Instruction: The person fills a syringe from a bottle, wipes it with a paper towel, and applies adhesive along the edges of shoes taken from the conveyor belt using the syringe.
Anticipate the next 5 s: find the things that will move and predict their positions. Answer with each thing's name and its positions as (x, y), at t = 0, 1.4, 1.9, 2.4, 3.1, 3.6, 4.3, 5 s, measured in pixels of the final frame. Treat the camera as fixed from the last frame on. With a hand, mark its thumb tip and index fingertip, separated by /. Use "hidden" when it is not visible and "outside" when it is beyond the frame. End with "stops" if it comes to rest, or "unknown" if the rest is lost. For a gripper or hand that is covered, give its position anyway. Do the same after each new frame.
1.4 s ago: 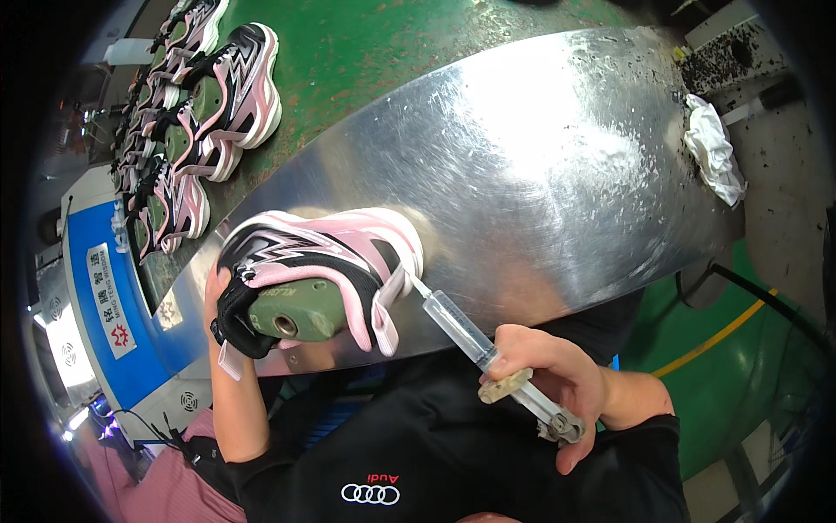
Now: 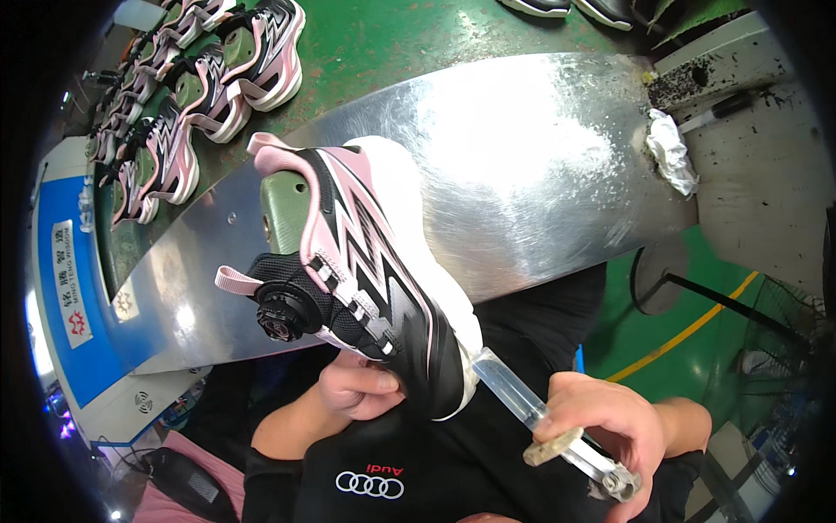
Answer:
clear plastic syringe: (538, 417) (567, 387) (563, 376) (615, 334) (571, 206) (560, 202) (616, 225) (654, 259)
black and pink sneaker: (366, 275) (421, 220) (414, 227) (407, 235) outside stops
black and pink sneaker: (265, 55) (265, 55) (265, 55) (265, 55) (265, 55) (291, 34) (362, 183) (344, 205)
left hand: (384, 391)/(414, 318) (490, 281)/(531, 240) unknown
right hand: outside/(536, 432) (519, 475)/(544, 420) (509, 455)/(541, 407) (533, 421)/(608, 363) (518, 286)/(573, 196) (510, 285)/(561, 195) (579, 322)/(618, 206) (720, 409)/(650, 227)

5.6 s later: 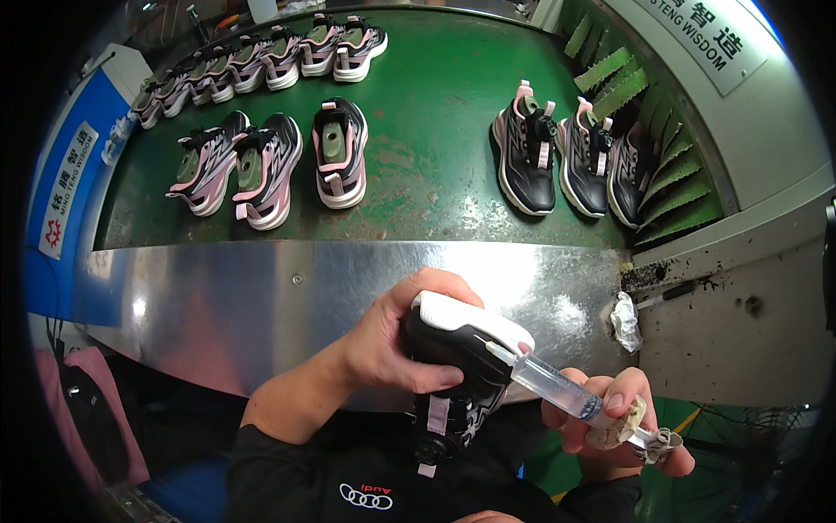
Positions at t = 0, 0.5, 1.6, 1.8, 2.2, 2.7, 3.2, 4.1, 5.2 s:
clear plastic syringe: (585, 404) (573, 399) (547, 390) (541, 395) (533, 415) (530, 436) (528, 435) (511, 415) (512, 452)
black and pink sneaker: (464, 366) (458, 362) (439, 327) (435, 321) (430, 318) (429, 323) (420, 324) (346, 339) (400, 365)
left hand: (454, 382)/(473, 305) (448, 379)/(465, 297) (413, 288)/(441, 256) (405, 279)/(436, 242) (381, 256)/(421, 233) (374, 241)/(414, 233) (362, 232)/(396, 228) (264, 298)/(284, 288) (386, 456)/(399, 403)
right hand: (694, 467)/(605, 409) (690, 465)/(596, 404) (626, 467)/(555, 391) (616, 474)/(549, 396) (606, 489)/(539, 418) (598, 502)/(539, 439) (589, 500)/(535, 440) (547, 490)/(512, 415) outside/(513, 450)

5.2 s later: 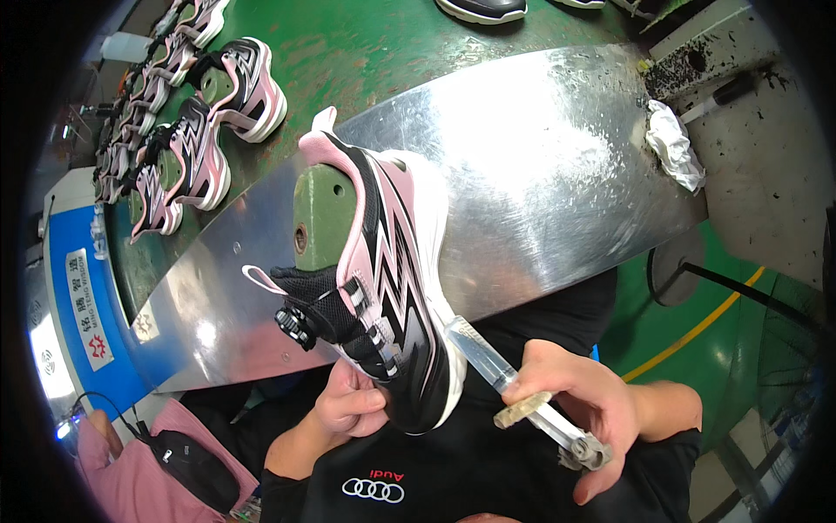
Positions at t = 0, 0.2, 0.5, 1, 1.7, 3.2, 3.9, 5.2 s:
clear plastic syringe: (515, 388) (546, 418) (596, 450) (628, 441) (593, 414) (598, 258) (618, 222) (420, 174)
black and pink sneaker: (372, 281) (385, 281) (415, 269) (435, 251) (443, 233) (328, 256) (336, 255) (331, 265)
left hand: (378, 399)/(393, 325) (402, 400)/(431, 325) (454, 376)/(489, 329) (503, 332)/(531, 289) (521, 296)/(552, 260) (203, 254)/(223, 212) (220, 193)/(228, 216) (212, 211)/(244, 188)
right hand: (569, 506)/(508, 389) outside/(540, 428) outside/(590, 475) outside/(622, 469) (545, 498)/(570, 437) (555, 346)/(597, 250) (582, 325)/(619, 201) (403, 280)/(417, 129)

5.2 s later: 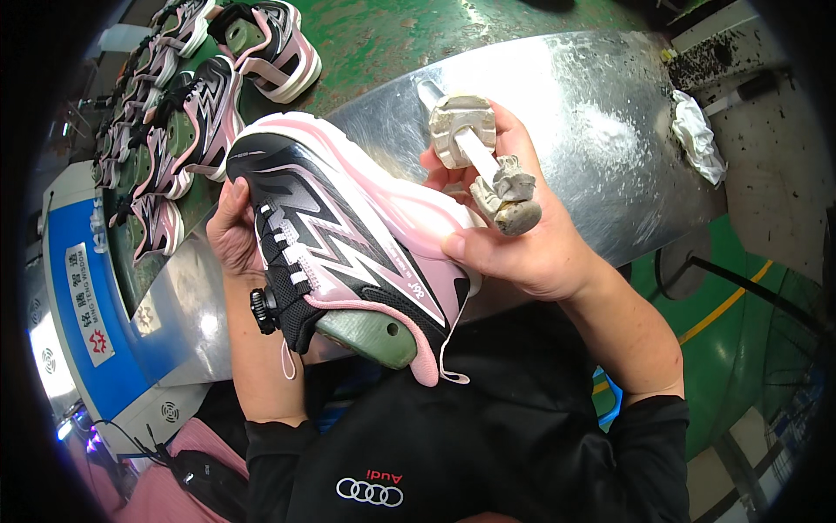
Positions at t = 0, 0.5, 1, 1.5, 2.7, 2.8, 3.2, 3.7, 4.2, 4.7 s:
clear plastic syringe: (468, 141) (462, 139) (453, 143) (492, 129) (602, 204) (600, 201) (598, 150) (578, 172) (643, 211) (663, 232)
black and pink sneaker: (350, 242) (346, 242) (345, 244) (350, 240) outside stops
black and pink sneaker: (269, 50) (269, 50) (269, 50) (269, 50) (269, 50) (269, 50) (298, 28) (284, 167) (395, 172) (370, 200)
left hand: (227, 181)/(263, 159) (228, 179)/(260, 156) (229, 177)/(262, 154) (230, 182)/(263, 155) (415, 47)/(435, 59) (356, 80)/(360, 74) (296, 42)/(261, 30) (258, 227)/(229, 175) (317, 110)/(322, 112) (306, 148)/(321, 77)
right hand: (448, 248)/(461, 99) (444, 251)/(452, 98) (439, 252)/(442, 103) (478, 239)/(472, 94) (550, 273)/(613, 171) (546, 265)/(605, 169) (546, 221)/(609, 138) (534, 233)/(589, 142) (609, 279)/(640, 179) (683, 366)/(652, 192)

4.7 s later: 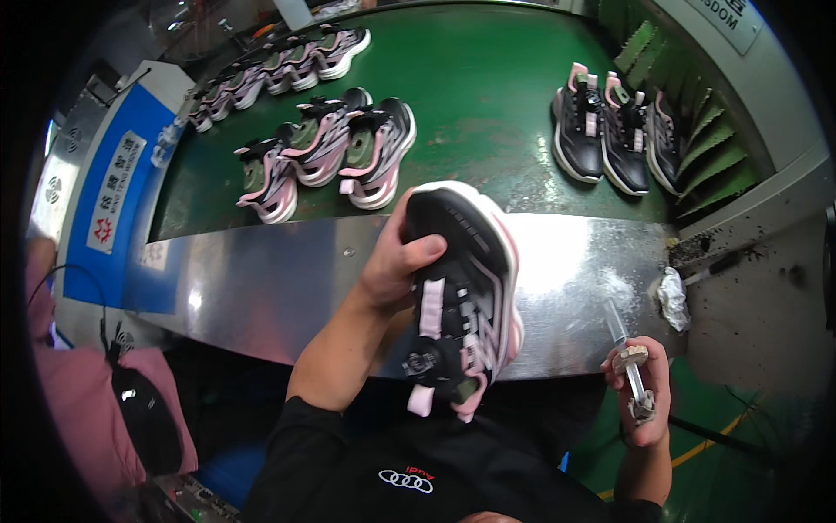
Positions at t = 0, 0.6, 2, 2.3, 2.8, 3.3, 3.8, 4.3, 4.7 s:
clear plastic syringe: (628, 360) (586, 367) (562, 368) (554, 371) (546, 392) (544, 416) (543, 419) (538, 413) (526, 396)
black and pink sneaker: (464, 294) (465, 335) (441, 308) (442, 294) (437, 292) (432, 298) (428, 301) (398, 310) (356, 316)
left hand: (446, 245)/(458, 199) (444, 338)/(461, 255) (408, 276)/(434, 217) (409, 248)/(446, 219) (388, 230)/(430, 198) (384, 214)/(417, 207) (381, 204)/(413, 202) (345, 219)/(375, 218) (301, 272)/(315, 263)
right hand: (630, 441)/(627, 336) (723, 447)/(614, 356) (652, 476)/(571, 365) (637, 476)/(564, 368) (612, 489)/(551, 392) (609, 497)/(547, 416) (606, 496)/(548, 419) (591, 490)/(541, 410) (560, 482)/(526, 393)

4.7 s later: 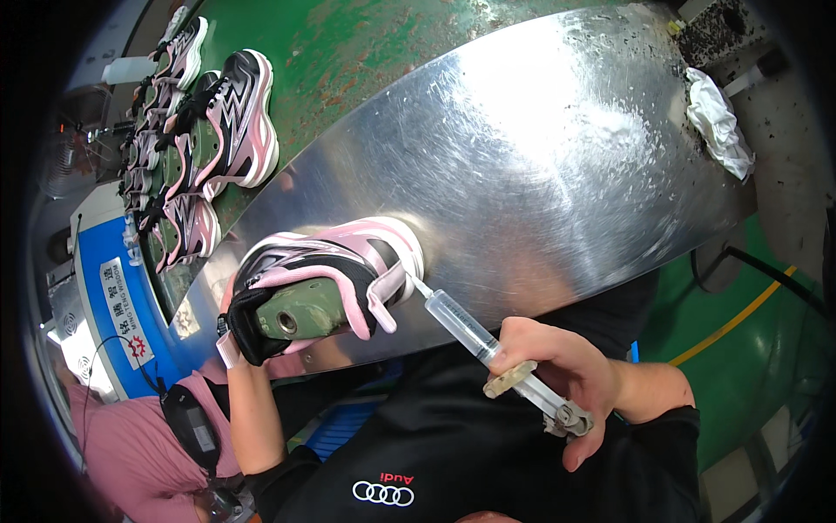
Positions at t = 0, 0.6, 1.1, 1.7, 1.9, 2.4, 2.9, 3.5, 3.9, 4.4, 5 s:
clear plastic syringe: (496, 358) (483, 374) (483, 412) (563, 500) (586, 504) (586, 477) (570, 443) (590, 452) (596, 216) (592, 206) (595, 208)
black and pink sneaker: (320, 285) (341, 315) (345, 324) (362, 335) (385, 328) (395, 328) (386, 297) (366, 296) (295, 354) outside outside
left hand: (241, 285)/(255, 262) (296, 386)/(304, 339) (378, 422)/(380, 343) (443, 402)/(481, 356) (474, 383)/(508, 350) (496, 352)/(509, 311) (494, 341)/(532, 305) (482, 336)/(505, 316) (344, 417)/(372, 334) (348, 105)/(355, 90) (235, 161)/(209, 129)
right hand: (566, 476)/(489, 359) (531, 485)/(474, 381) outside/(472, 416) outside outside outside/(556, 515) (526, 499)/(539, 467) (527, 496)/(554, 481) (544, 311)/(591, 214) (544, 290)/(588, 198) (544, 310)/(594, 201)

